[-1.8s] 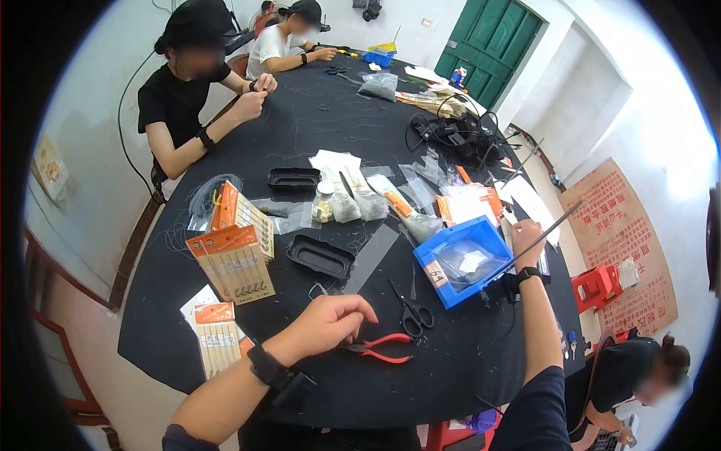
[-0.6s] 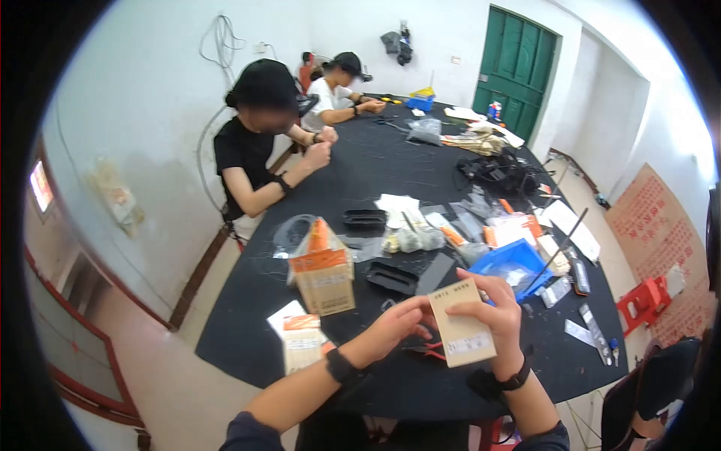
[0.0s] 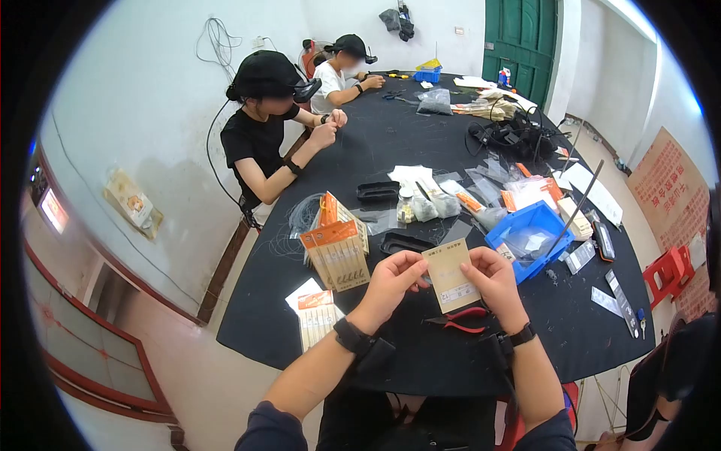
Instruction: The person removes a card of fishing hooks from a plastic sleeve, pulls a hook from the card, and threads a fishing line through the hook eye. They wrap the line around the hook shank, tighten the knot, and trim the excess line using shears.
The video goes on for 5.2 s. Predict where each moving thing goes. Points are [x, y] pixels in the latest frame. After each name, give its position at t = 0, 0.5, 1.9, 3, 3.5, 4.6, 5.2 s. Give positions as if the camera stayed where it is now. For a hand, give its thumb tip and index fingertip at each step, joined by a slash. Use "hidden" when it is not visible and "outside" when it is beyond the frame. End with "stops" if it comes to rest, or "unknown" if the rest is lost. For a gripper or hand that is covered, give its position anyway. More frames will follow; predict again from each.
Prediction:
beige fishing hook card: [452, 276] [450, 278] [452, 276] [454, 299] [443, 281] [442, 282] [450, 297]
left hand: [424, 263]/[428, 264] [425, 265]/[429, 268] [428, 269]/[428, 268] [436, 282]/[437, 283] [425, 265]/[428, 264] [425, 271]/[424, 268] [438, 291]/[445, 277]
right hand: [461, 265]/[459, 262] [460, 268]/[459, 264] [463, 267]/[462, 262] [450, 281]/[452, 262] [452, 274]/[451, 276] [451, 278]/[452, 273] [450, 280]/[452, 265]

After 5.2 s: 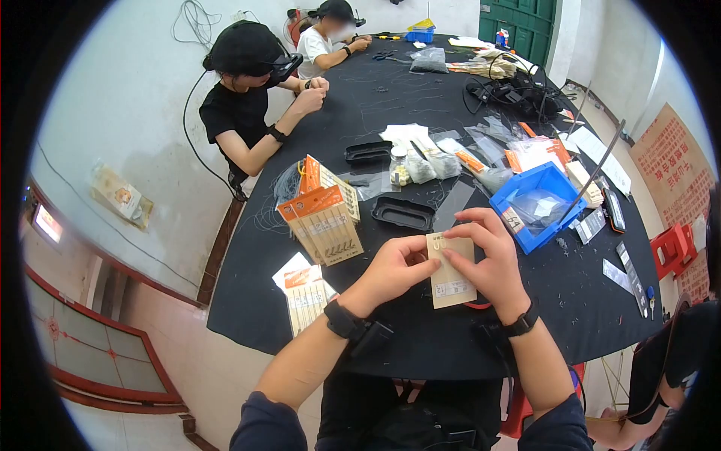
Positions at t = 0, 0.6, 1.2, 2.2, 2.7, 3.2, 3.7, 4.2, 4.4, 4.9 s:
beige fishing hook card: [452, 271] [452, 267] [438, 259] [436, 255] [445, 271] [447, 276] [435, 252] [431, 257] stops
left hand: [438, 263]/[446, 246] [438, 260]/[445, 246] [422, 235]/[426, 238] [425, 239]/[426, 234] [438, 259]/[443, 249] [440, 263]/[445, 255] [425, 238]/[426, 232] [423, 237]/[425, 238] [424, 240]/[426, 239] [426, 246]/[423, 241]
right hand: [452, 251]/[454, 233] [455, 242]/[459, 227] [448, 251]/[451, 250] [449, 252]/[449, 243] [450, 253]/[448, 233] [452, 250]/[452, 237] [448, 250]/[451, 251] stops

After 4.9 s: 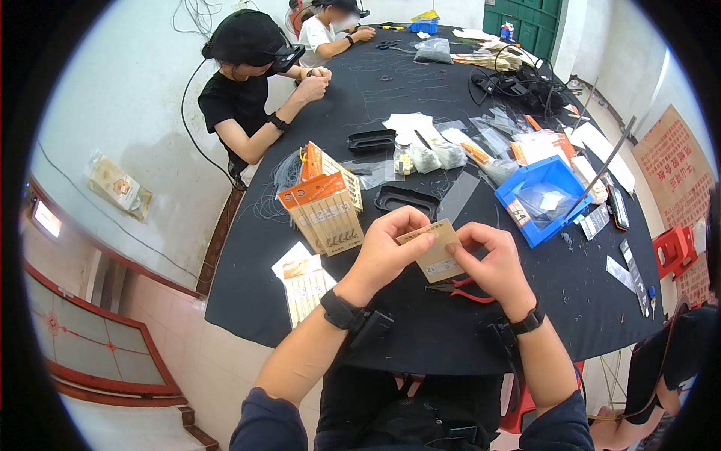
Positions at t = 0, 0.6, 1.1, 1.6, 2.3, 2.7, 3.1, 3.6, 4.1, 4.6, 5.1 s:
beige fishing hook card: [436, 250] [439, 249] [445, 272] [435, 251] [435, 256] [433, 251] [439, 242] [441, 268] [442, 270] [449, 259] [451, 260]
left hand: [432, 237]/[428, 231] [437, 243]/[437, 234] [445, 259]/[447, 249] [432, 230]/[433, 222] [433, 233]/[433, 232] [428, 232]/[426, 229] [431, 229]/[433, 214] [439, 252]/[445, 235] [441, 254]/[447, 237] [436, 241]/[440, 220] [432, 240]/[433, 223]
right hand: [451, 247]/[454, 245] [457, 245]/[454, 222] [456, 248]/[456, 233] [447, 248]/[453, 251] [447, 251]/[453, 253] [447, 253]/[452, 252] [452, 245]/[451, 230] [459, 243]/[458, 225] [460, 241]/[460, 229] [466, 232]/[462, 220] [465, 235]/[460, 223]

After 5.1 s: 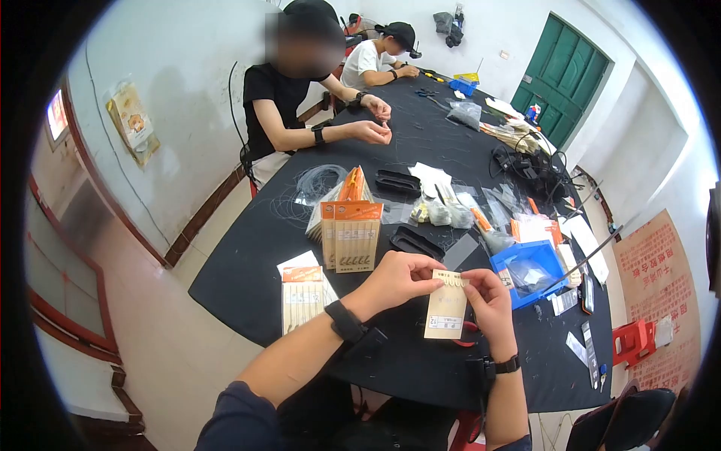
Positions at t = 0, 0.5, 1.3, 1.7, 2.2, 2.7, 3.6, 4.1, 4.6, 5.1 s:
beige fishing hook card: [447, 304] [433, 320] stops
bunch of fishing hooks with line: hidden hidden hidden hidden [442, 192] [452, 301] [452, 306] [453, 298] stops
left hand: [440, 284]/[442, 270] [435, 288]/[437, 280] [440, 290]/[439, 295] [439, 290]/[438, 295] [438, 281]/[440, 291] [448, 298]/[439, 301] [447, 306]/[445, 306] [450, 291]/[449, 296] stops
right hand: [465, 287]/[463, 276] [478, 207]/[478, 207] [476, 169]/[476, 165] [475, 168]/[477, 165] [447, 176]/[448, 179] [451, 319]/[452, 317] [459, 310]/[460, 308] [457, 304]/[458, 297] [464, 298]/[455, 300] [460, 304]/[455, 303]

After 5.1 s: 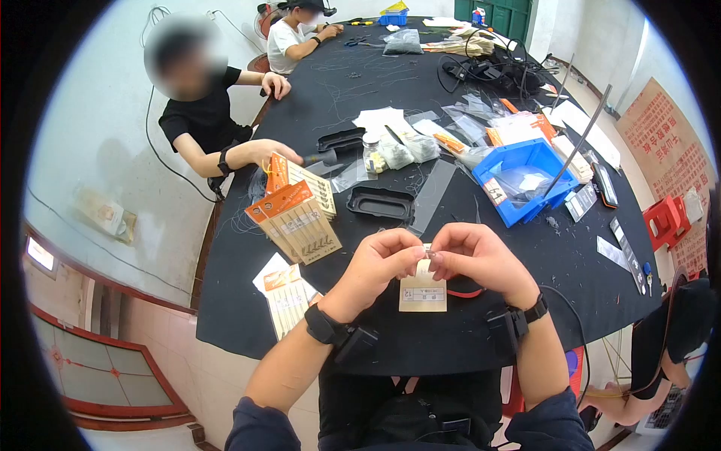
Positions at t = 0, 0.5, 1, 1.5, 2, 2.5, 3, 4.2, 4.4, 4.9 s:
bunch of fishing hooks with line: [427, 253] [429, 253] [427, 251] [430, 251] [431, 250] [430, 250] [432, 251] [429, 249] [431, 251] [475, 214]
left hand: [421, 249]/[422, 254] [423, 252]/[424, 260] [419, 247]/[422, 254] [421, 254]/[425, 261] [423, 252]/[429, 260] [425, 251]/[427, 254] [427, 255]/[429, 257] [419, 258]/[422, 234] [416, 257]/[419, 233] [380, 250]/[382, 272]
right hand: [436, 257]/[432, 257] [437, 253]/[438, 252] [436, 259]/[438, 251] [433, 252]/[436, 245] [437, 251]/[438, 246] [436, 251]/[438, 245] [437, 249]/[438, 242] [439, 249]/[439, 244] [441, 246]/[442, 243] [484, 208]/[485, 209]

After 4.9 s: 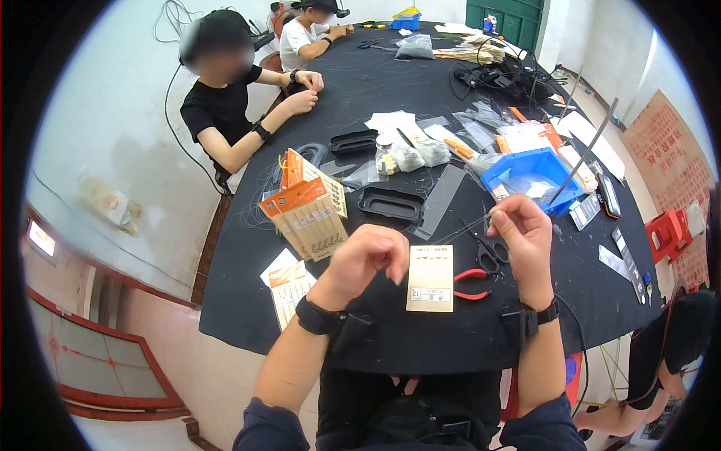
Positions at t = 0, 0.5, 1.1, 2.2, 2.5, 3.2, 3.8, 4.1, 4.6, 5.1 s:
bunch of fishing hooks with line: [484, 218] [459, 224] [439, 246] [436, 244] [436, 246] [435, 249] stops
left hand: [393, 248]/[394, 269] [405, 221]/[419, 193] [432, 250]/[436, 251] [431, 251]/[431, 251] [430, 252]/[431, 252] [430, 253]/[431, 253] [432, 255]/[433, 255] [431, 256]/[433, 254] [434, 259]/[434, 256] [435, 262]/[434, 261]
right hand: [494, 212]/[495, 213] [464, 224]/[467, 226] [442, 244]/[445, 243] [442, 243]/[442, 242] [441, 244]/[441, 244] [440, 253]/[447, 252] [448, 242]/[450, 242] [448, 243]/[450, 243] [446, 246]/[452, 246] [442, 253]/[449, 250]

